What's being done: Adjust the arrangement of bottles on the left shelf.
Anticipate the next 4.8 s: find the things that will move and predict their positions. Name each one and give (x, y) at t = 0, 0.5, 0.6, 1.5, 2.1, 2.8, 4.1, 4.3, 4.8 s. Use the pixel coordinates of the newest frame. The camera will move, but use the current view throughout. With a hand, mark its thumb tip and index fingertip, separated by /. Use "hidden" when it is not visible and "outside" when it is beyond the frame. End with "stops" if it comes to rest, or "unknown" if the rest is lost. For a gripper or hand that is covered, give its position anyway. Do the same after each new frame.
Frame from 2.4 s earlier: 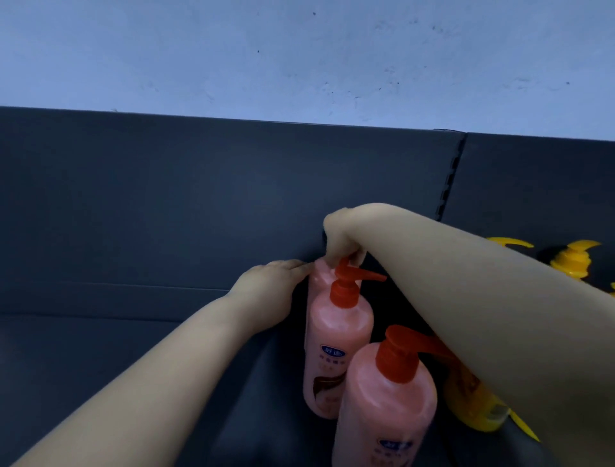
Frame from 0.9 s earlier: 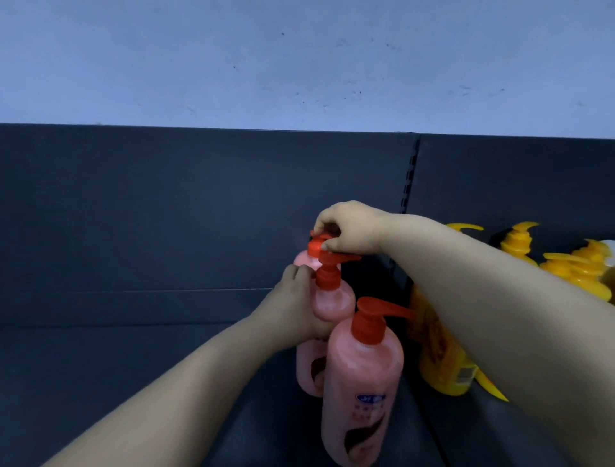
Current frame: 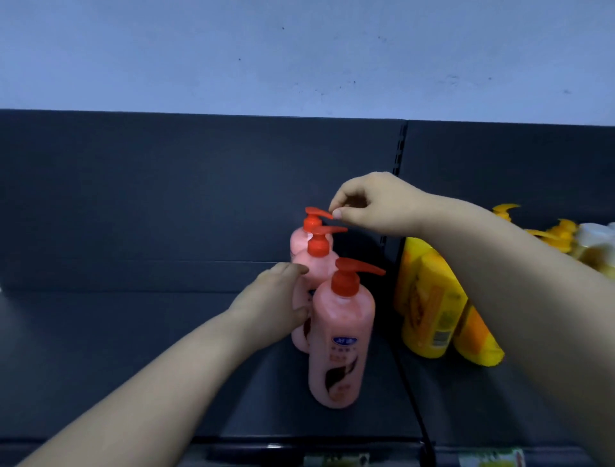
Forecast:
pink pump bottle: (309, 284) (308, 268) stops
pink pump bottle: (340, 339) (341, 338) (341, 337) (321, 335) (320, 327) stops
left hand: (309, 304)/(309, 258) (358, 381)/(327, 316) (364, 390)/(326, 325) (324, 375)/(295, 331) (331, 431)/(321, 369) (364, 450)/(347, 375) (281, 242)/(289, 219) (283, 244)/(292, 222) (280, 239)/(292, 216)
right hand: (333, 212)/(329, 214) (362, 353)/(357, 315) (340, 368)/(354, 319) (305, 364)/(335, 326) (359, 432)/(362, 366) outside/(417, 381) (303, 231)/(315, 222) (306, 234)/(311, 226) (315, 230)/(319, 213)

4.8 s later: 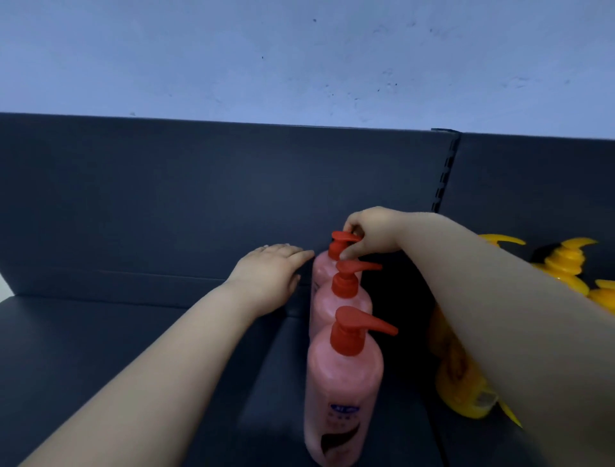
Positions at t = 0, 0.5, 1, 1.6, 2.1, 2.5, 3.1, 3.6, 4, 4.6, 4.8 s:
pink pump bottle: (324, 272) (319, 292) (325, 273) (333, 268) (357, 276) (334, 269) (350, 281) stops
left hand: (299, 269)/(314, 240) (368, 236)/(377, 202) (318, 251)/(327, 226) (315, 267)/(324, 248) (299, 251)/(308, 231) (291, 250)/(303, 231) (379, 229)/(383, 206) (537, 314)/(534, 258) (514, 415)/(505, 355) (518, 385)/(497, 354) (538, 341)/(492, 306)
right hand: (340, 259)/(345, 237) (377, 242)/(386, 212) (332, 246)/(337, 230) (343, 260)/(335, 244) (355, 246)/(353, 230) (337, 258)/(335, 243) (408, 226)/(411, 202) (574, 316)/(557, 261) (573, 456)/(564, 387) outside/(605, 355) outside

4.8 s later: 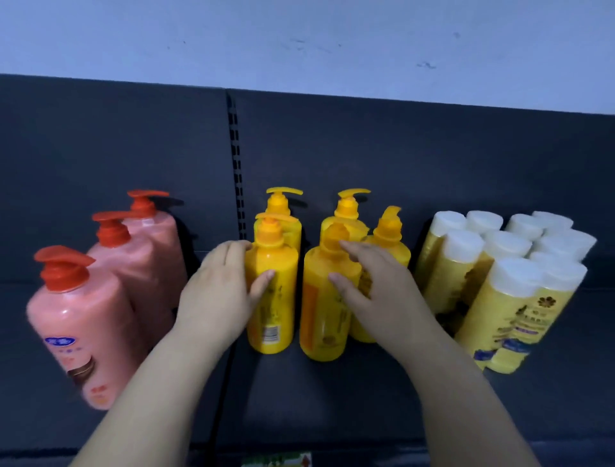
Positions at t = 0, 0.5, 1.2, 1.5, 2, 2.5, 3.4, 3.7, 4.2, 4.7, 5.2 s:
yellow pump bottle: (343, 221) (343, 221) (339, 225) (319, 228) stops
yellow pump bottle: (327, 297) (327, 297) (327, 297) (327, 297) (327, 297) (333, 303) (334, 320) stops
yellow pump bottle: (388, 248) (388, 248) (388, 248) (388, 248) (388, 248) (388, 248) (381, 277) (375, 274) (366, 270) (362, 265) (333, 255)
left hand: (270, 271)/(248, 246) (231, 249)/(232, 224) (271, 236)/(279, 212) (271, 236)/(277, 219) (271, 233)/(276, 215) (267, 284)/(271, 243) (301, 284)/(272, 231) (299, 285)/(269, 230) (298, 284)/(266, 231) (290, 293)/(268, 233) (291, 293)/(269, 231)
right hand: (328, 271)/(336, 231) (372, 165)/(366, 146) (336, 222)/(340, 205) (312, 217)/(323, 200) (303, 187)/(315, 191) (327, 259)/(329, 236) (370, 242)/(373, 221) (360, 244)/(354, 223) (344, 214)/(367, 218) (347, 235)/(346, 221) (334, 237)/(324, 223)

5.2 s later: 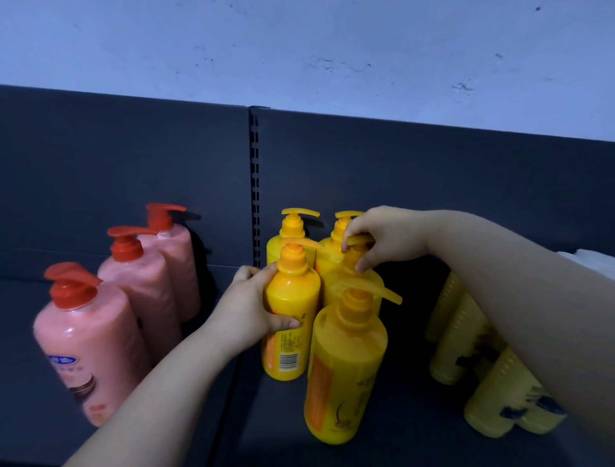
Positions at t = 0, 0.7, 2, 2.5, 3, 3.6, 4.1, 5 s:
yellow pump bottle: (290, 314) (292, 313) (279, 280) stops
yellow pump bottle: (345, 369) (345, 369) (333, 371) (316, 359) (317, 362) (305, 342) stops
yellow pump bottle: (348, 284) (344, 286) (355, 298) stops
left hand: (299, 323)/(281, 254) (304, 319)/(271, 254) (337, 428)/(309, 358) (313, 411)/(285, 368) (306, 434)/(279, 389) outside outside/(443, 445) (580, 459)/(537, 383)
right hand: (349, 268)/(340, 252) (349, 273)/(335, 244) (311, 402)/(352, 341) (293, 384)/(336, 342) (312, 425)/(333, 397) outside/(372, 455) outside/(493, 445) outside

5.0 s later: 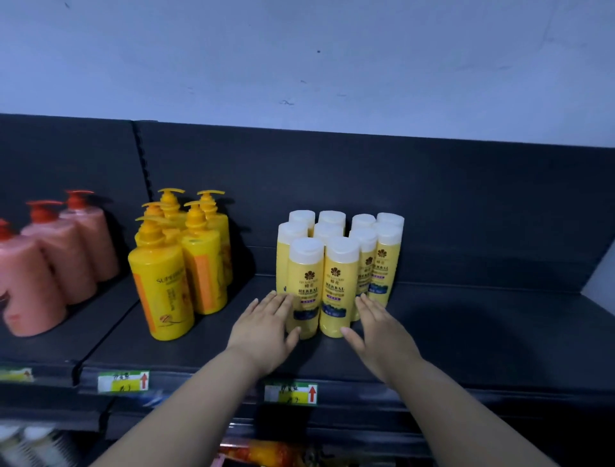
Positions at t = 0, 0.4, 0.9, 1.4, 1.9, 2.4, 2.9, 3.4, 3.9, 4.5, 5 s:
white-capped yellow shampoo bottle: (301, 223) (301, 223) (301, 223) (310, 219) (309, 223) (308, 224) (304, 219) (300, 217) (302, 200) stops
white-capped yellow shampoo bottle: (332, 220) (332, 220) (332, 220) (325, 220) (327, 222) (327, 221) (326, 220) (327, 220) (326, 208) stops
white-capped yellow shampoo bottle: (286, 258) (286, 258) (286, 258) (286, 258) (286, 258) (286, 258) (286, 258) (286, 258) (287, 260) (299, 244) (299, 241)
left hand: (300, 320)/(292, 283) (283, 238)/(277, 208) (304, 212)/(305, 193) (307, 217)/(307, 223) (309, 223)/(307, 212) (307, 221)/(313, 209) (303, 224)/(298, 206) (296, 221)/(294, 204) (306, 231)/(303, 221) (305, 232)/(312, 213) (313, 238)/(309, 204)
right hand: (341, 323)/(357, 290) (347, 243)/(362, 219) (322, 203)/(338, 187) (326, 215)/(330, 217) (324, 225)/(328, 210) (325, 224)/(327, 207) (330, 226)/(332, 212) (338, 223)/(333, 209) (318, 232)/(328, 227) (327, 234)/(329, 220) (319, 229)/(328, 204)

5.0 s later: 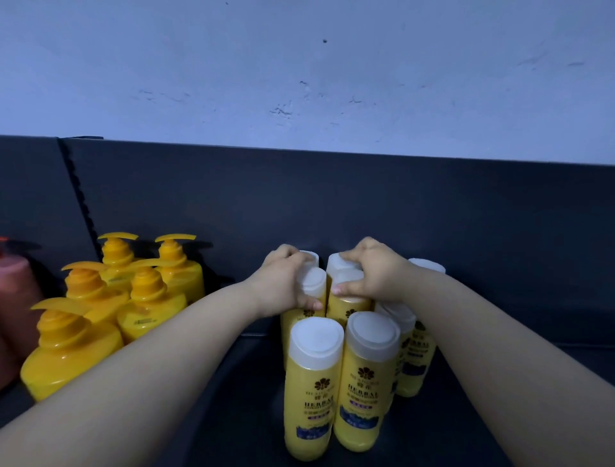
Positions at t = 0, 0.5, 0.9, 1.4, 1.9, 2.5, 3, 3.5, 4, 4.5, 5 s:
white-capped yellow shampoo bottle: (302, 313) (304, 310) (306, 308) (310, 296) (315, 281) stops
white-capped yellow shampoo bottle: (346, 303) (340, 304) (337, 304) (352, 281) stops
white-capped yellow shampoo bottle: (312, 389) (312, 389) (312, 389) (312, 389) (312, 387) (307, 353) (304, 346) (305, 349) (305, 349) (309, 360) (307, 326)
white-capped yellow shampoo bottle: (365, 381) (365, 381) (365, 381) (365, 381) (362, 382) (360, 380) (349, 363) (349, 355) (351, 351) (372, 332) (372, 332)
white-capped yellow shampoo bottle: (401, 332) (401, 332) (401, 332) (401, 332) (401, 332) (401, 332) (401, 332) (401, 332) (401, 332) (401, 332) (416, 352)
white-capped yellow shampoo bottle: (417, 356) (417, 356) (417, 356) (417, 356) (417, 356) (417, 356) (417, 356) (417, 356) (417, 356) (417, 356) (433, 337)
left hand: (322, 306)/(314, 251) (313, 313)/(300, 246) (310, 319)/(305, 246) (344, 302)/(348, 267) (343, 381)/(350, 300) (327, 345)/(326, 277) (324, 336)/(320, 266) (322, 340)/(319, 268) (324, 337)/(320, 266) (345, 336)/(341, 263) (406, 307)/(408, 274)
right hand: (331, 293)/(339, 250) (354, 303)/(344, 249) (348, 306)/(341, 250) (326, 321)/(324, 305) (343, 348)/(334, 288) (340, 352)/(329, 290) (331, 340)/(317, 279) (336, 335)/(320, 281) (347, 345)/(332, 283) (356, 334)/(353, 270) (425, 310)/(430, 288)

